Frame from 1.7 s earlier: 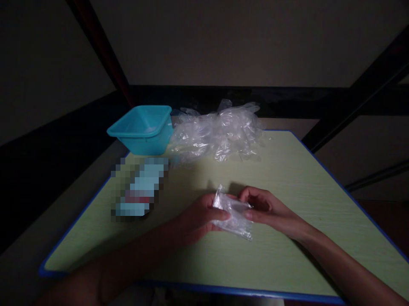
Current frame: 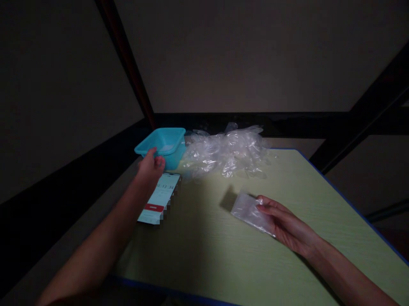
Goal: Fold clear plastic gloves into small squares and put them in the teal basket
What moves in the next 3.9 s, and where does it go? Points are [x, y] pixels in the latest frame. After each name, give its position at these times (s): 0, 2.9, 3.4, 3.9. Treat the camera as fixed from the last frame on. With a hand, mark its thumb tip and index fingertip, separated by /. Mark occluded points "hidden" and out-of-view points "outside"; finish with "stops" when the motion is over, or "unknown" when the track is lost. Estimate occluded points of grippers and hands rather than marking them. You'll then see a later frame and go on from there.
folded clear plastic glove: [253, 214] [225, 225] stops
teal plastic basket: [163, 147] [239, 218] stops
left hand: [155, 150]/[156, 148] [209, 222]/[212, 214] unknown
right hand: [256, 208]/[258, 204] [229, 222]/[222, 213] [224, 220]/[216, 213] [228, 216]/[218, 214]

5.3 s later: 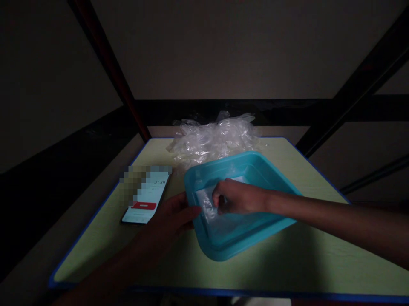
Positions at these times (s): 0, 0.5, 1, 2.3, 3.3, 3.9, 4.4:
right hand: [223, 213]/[217, 214] [218, 213]/[213, 213] [221, 211]/[213, 198] [228, 210]/[218, 215] [203, 217]/[214, 226] [237, 219]/[221, 237] [238, 203]/[210, 212]

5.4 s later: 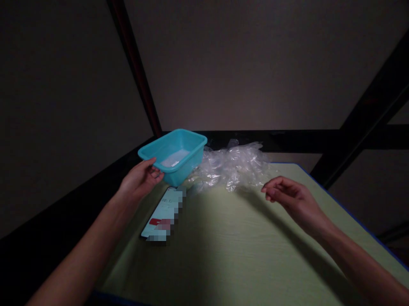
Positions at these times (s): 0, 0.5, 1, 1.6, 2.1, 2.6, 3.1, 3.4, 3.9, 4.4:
teal plastic basket: [176, 156] [169, 158] [170, 160] stops
clear plastic glove: hidden hidden hidden hidden hidden [218, 173] [232, 157] [260, 219] [252, 238] [250, 239]
right hand: [265, 189]/[265, 190] [253, 207]/[254, 209] [250, 214]/[250, 215] [248, 217]/[249, 219] [248, 219]/[248, 221] [247, 220]/[247, 222] [252, 206]/[251, 205] [278, 188]/[261, 191] [258, 210]/[255, 200] [260, 205]/[255, 201]

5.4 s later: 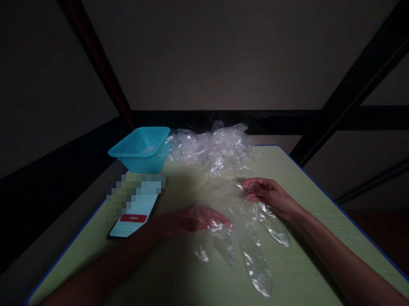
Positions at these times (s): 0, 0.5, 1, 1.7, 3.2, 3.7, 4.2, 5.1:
clear plastic glove: [238, 224] [236, 227] [235, 233] [235, 235] [234, 236] [235, 232] [229, 227] [220, 225]
left hand: [207, 225]/[228, 222] [178, 242]/[229, 248] unknown
right hand: [247, 191]/[245, 185] [245, 188]/[245, 186] [251, 194]/[243, 191] [244, 209]/[232, 193] [227, 206]/[223, 187] [236, 209]/[235, 189] [240, 212]/[243, 190] [225, 211]/[225, 190]

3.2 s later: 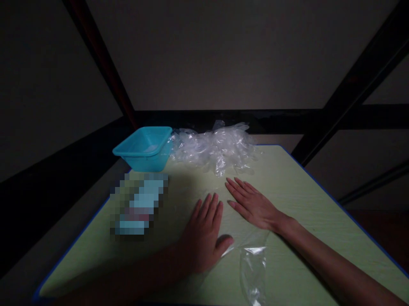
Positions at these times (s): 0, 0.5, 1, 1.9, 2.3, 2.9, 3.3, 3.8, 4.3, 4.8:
clear plastic glove: [235, 233] [236, 229] [230, 224] [221, 222] [220, 222] [220, 222] [218, 221] [223, 212] stops
left hand: [231, 239]/[224, 206] [232, 242]/[232, 206] [222, 233]/[230, 200] [218, 202]/[217, 183] [220, 203]/[217, 182] [227, 280]/[227, 267] [219, 280]/[217, 282] [222, 218]/[218, 219] [218, 217]/[216, 205] [217, 217]/[217, 204]
right hand: [228, 204]/[224, 185] [237, 207]/[237, 188] [241, 210]/[244, 189] [226, 209]/[226, 189] [241, 215]/[239, 192] [250, 251]/[239, 242] [249, 257]/[241, 251] [243, 235]/[235, 232] [246, 223]/[237, 210] [258, 221]/[250, 210]

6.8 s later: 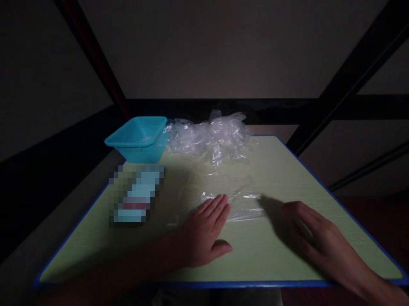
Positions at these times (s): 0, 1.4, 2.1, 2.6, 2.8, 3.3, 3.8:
clear plastic glove: [221, 199] [219, 210] [219, 212] [218, 208] stops
left hand: [229, 251]/[231, 209] [194, 221]/[195, 193] [206, 205]/[207, 184] [204, 209]/[213, 189] [207, 223]/[215, 201] [213, 225]/[217, 199] [221, 232]/[225, 206]
right hand: [290, 223]/[278, 217] outside/[241, 290] [260, 252]/[248, 213] outside/[226, 244] outside/[227, 254] unknown

